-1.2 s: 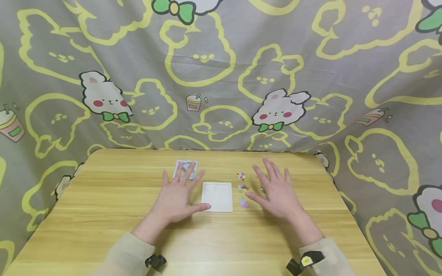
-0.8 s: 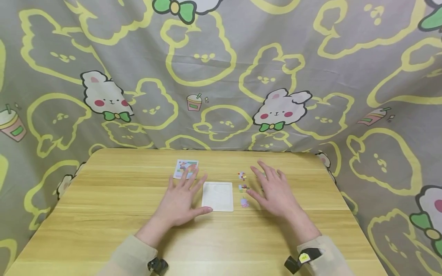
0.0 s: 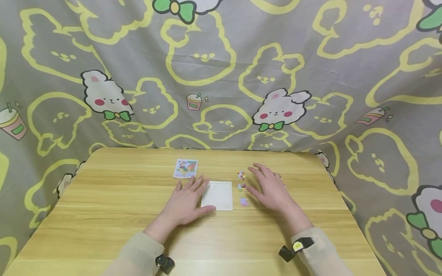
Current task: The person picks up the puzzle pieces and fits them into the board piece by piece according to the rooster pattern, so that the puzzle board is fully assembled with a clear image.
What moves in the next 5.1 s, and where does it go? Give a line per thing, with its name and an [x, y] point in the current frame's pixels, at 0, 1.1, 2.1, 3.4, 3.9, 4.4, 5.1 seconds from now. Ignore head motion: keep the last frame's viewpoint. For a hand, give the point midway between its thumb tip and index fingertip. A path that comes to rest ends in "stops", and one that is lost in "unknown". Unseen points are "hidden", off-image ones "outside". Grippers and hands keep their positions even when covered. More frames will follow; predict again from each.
white and red puzzle piece with rooster head: [241, 175] [241, 175] [242, 174] [241, 177] [241, 177] [239, 174] [232, 174]
right hand: [248, 178] [244, 177] [241, 176] [243, 178] [241, 178] [240, 176] [233, 177]

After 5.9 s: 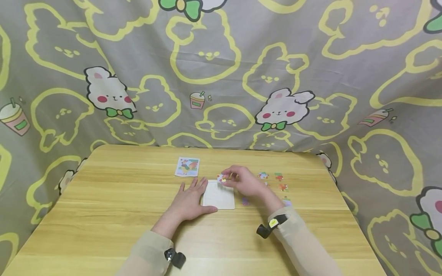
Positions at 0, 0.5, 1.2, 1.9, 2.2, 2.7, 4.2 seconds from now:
white and red puzzle piece with rooster head: [222, 179] [214, 183] stops
right hand: [222, 181] [215, 184] [211, 188] [210, 188] [212, 188] [211, 187] [249, 173]

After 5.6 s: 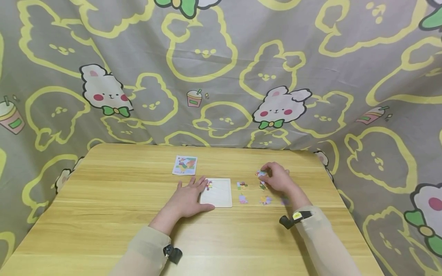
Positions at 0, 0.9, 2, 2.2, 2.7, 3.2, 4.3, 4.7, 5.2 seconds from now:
light blue puzzle piece: [262, 174] [258, 175] [250, 175] [247, 176] [238, 179] [228, 182] [217, 183] stops
right hand: [261, 174] [259, 174] [249, 178] [245, 178] [236, 182] [226, 184] [215, 184] stops

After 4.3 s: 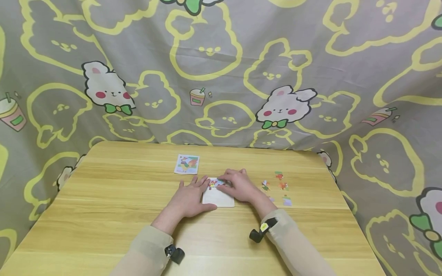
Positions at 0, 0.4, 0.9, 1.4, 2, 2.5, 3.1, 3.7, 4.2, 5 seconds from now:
right hand: [217, 184] [217, 183] [217, 184] [217, 184] [217, 183] [218, 183] [223, 183] [246, 185] [266, 182] [281, 177]

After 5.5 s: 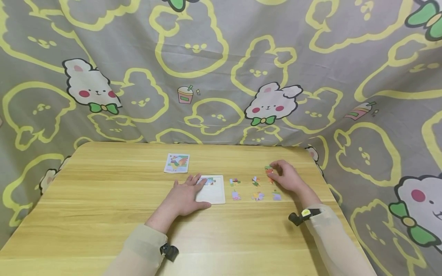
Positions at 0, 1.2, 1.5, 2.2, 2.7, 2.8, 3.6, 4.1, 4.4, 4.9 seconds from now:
green and orange puzzle piece: [269, 170] [267, 170] [263, 170] [250, 171] [240, 174] [238, 175] [223, 178] [218, 181] stops
right hand: [270, 171] [267, 171] [263, 171] [249, 172] [240, 175] [238, 175] [222, 179] [218, 181] stops

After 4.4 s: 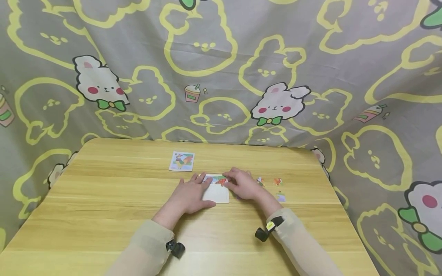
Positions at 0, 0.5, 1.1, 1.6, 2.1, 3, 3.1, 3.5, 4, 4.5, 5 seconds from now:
right hand: [222, 180] [222, 181] [222, 180] [221, 181] [221, 181] [220, 181] [221, 180] [234, 177] [243, 181] stops

